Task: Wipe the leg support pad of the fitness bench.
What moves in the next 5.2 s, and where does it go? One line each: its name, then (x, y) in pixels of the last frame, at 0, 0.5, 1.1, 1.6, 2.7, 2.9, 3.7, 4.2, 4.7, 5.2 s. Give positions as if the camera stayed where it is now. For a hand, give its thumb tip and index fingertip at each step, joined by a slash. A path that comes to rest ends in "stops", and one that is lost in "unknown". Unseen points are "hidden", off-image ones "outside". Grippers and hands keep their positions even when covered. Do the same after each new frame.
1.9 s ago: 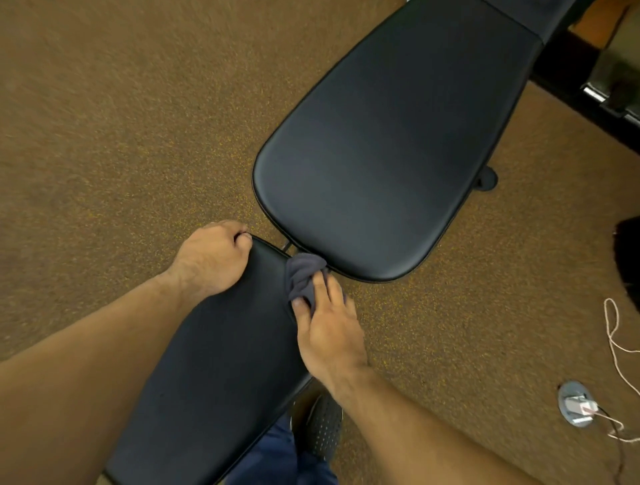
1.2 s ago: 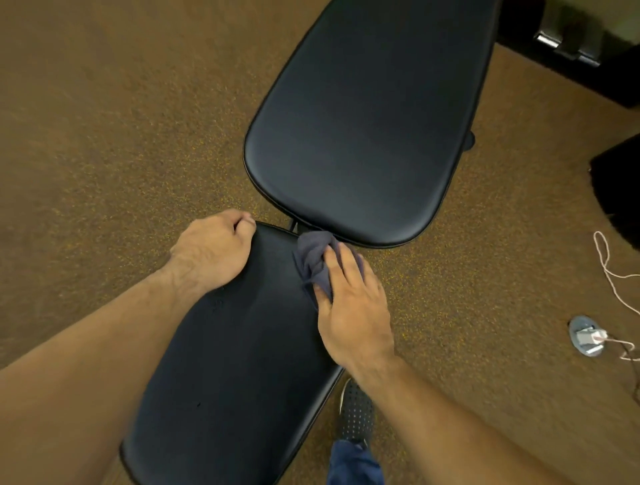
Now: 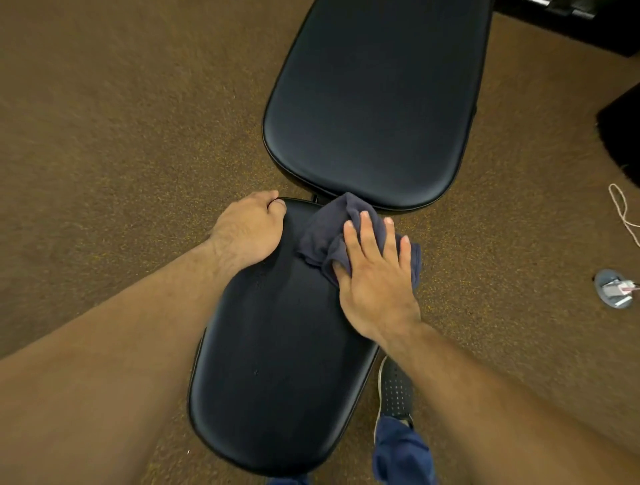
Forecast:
dark gray-purple towel: (350, 240) (354, 256) (398, 253) (406, 261) (401, 274) (366, 358) (365, 363) (363, 374) (384, 318) (362, 363)
left hand: (277, 197)/(275, 188) (275, 201)/(273, 190) (277, 199)/(276, 189) (275, 199)/(279, 190) (231, 253)/(224, 237) (232, 255)/(224, 239) (233, 263)/(223, 242) (231, 263)/(224, 244) (216, 299)/(214, 277) (213, 315)/(212, 292)
right hand: (336, 259)/(352, 217) (338, 280)/(357, 242) (391, 257)/(401, 259) (404, 269)/(404, 264) (396, 280)/(406, 278) (353, 371)/(366, 348) (355, 371)/(364, 360) (349, 387)/(360, 369) (372, 328)/(384, 331) (348, 375)/(376, 367)

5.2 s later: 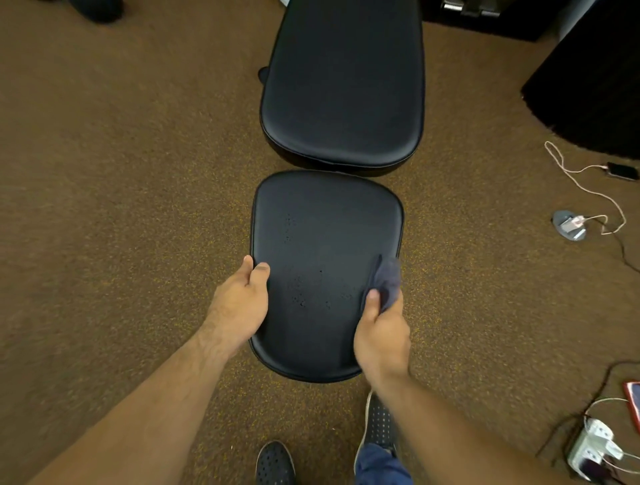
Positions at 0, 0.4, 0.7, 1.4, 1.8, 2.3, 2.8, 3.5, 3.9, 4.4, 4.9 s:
dark gray-purple towel: (385, 283) (374, 324) (383, 278) (380, 355) (329, 333) (337, 258) (322, 275) (316, 240) (320, 217) (320, 188) (314, 208)
left hand: (260, 262)/(249, 254) (256, 262)/(250, 255) (256, 262)/(251, 255) (256, 268)/(250, 254) (253, 270)/(249, 255) (254, 269)/(249, 254) (264, 258)/(253, 233) (369, 249)/(330, 210) (367, 225)/(349, 192) (359, 188)/(342, 166) (351, 215)/(337, 186)
right hand: (377, 291)/(396, 287) (357, 335)/(388, 318) (376, 287)/(395, 283) (368, 360)/(376, 347) (320, 379)/(328, 330) (325, 274)/(334, 235) (305, 301)/(305, 259) (384, 200)/(387, 177) (386, 185)/(379, 179) (381, 191)/(382, 178) (372, 177)/(372, 175)

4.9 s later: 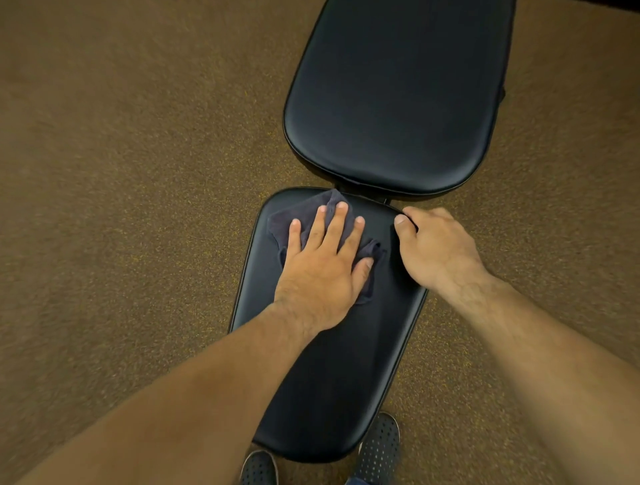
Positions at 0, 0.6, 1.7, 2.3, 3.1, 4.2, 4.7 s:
dark gray-purple towel: (322, 240) (310, 208) (288, 213) (283, 206) (260, 262) (254, 268) (257, 290)
left hand: (365, 257)/(356, 215) (349, 214)/(338, 186) (304, 215)/(277, 180) (284, 200)/(265, 199) (265, 256)/(250, 270) (249, 256)/(253, 284) (252, 281)/(249, 297)
right hand: (401, 212)/(405, 204) (375, 196)/(372, 201) (344, 184)/(341, 202) (342, 188)/(340, 197) (325, 187)/(336, 182) (309, 197)/(322, 179) (308, 196)/(320, 178)

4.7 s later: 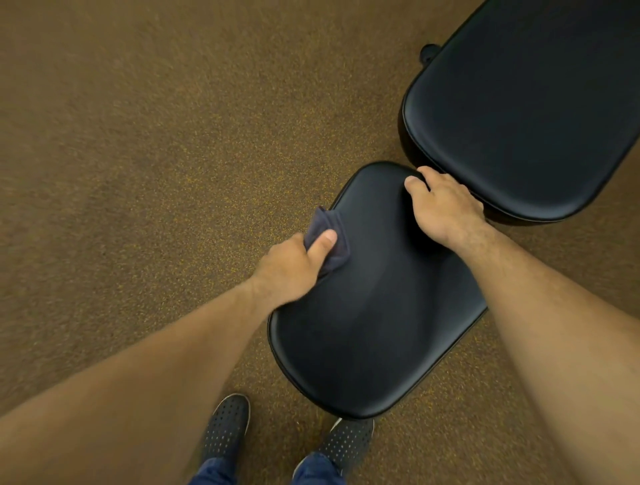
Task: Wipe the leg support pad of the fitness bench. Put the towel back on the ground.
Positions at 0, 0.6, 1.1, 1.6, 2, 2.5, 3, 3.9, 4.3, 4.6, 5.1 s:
dark gray-purple towel: (326, 243) (307, 275) (302, 318) (289, 326) (298, 328) (292, 269) (329, 402) outside hidden hidden hidden
left hand: (330, 232)/(311, 248) (313, 268)/(291, 276) (327, 324)/(273, 287) (297, 330)/(266, 309) (310, 327)/(265, 311) (289, 261)/(289, 266) (347, 410)/(319, 389) unknown
right hand: (413, 174)/(422, 163) (412, 178)/(426, 165) (414, 197)/(432, 175) (384, 293)/(396, 256) (367, 303)/(371, 264) (373, 308)/(375, 270) (356, 338)/(349, 297) outside/(319, 440) unknown

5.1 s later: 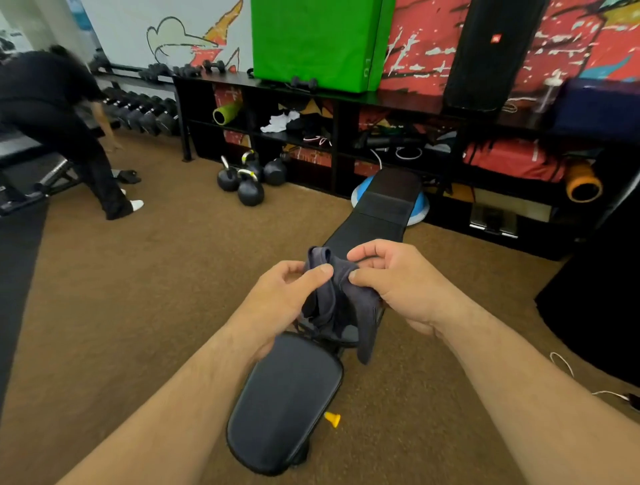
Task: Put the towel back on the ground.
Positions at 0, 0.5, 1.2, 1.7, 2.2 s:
dark gray-purple towel: (340, 298) (444, 262) (462, 215) (472, 215) (453, 251)
left hand: (329, 265)/(322, 269) (424, 238)/(422, 238) (441, 202)/(445, 205) (454, 206)/(454, 209) (436, 246)/(434, 248)
right hand: (351, 276)/(345, 258) (457, 233)/(455, 212) (477, 200)/(470, 196) (484, 207)/(483, 210) (465, 250)/(463, 249)

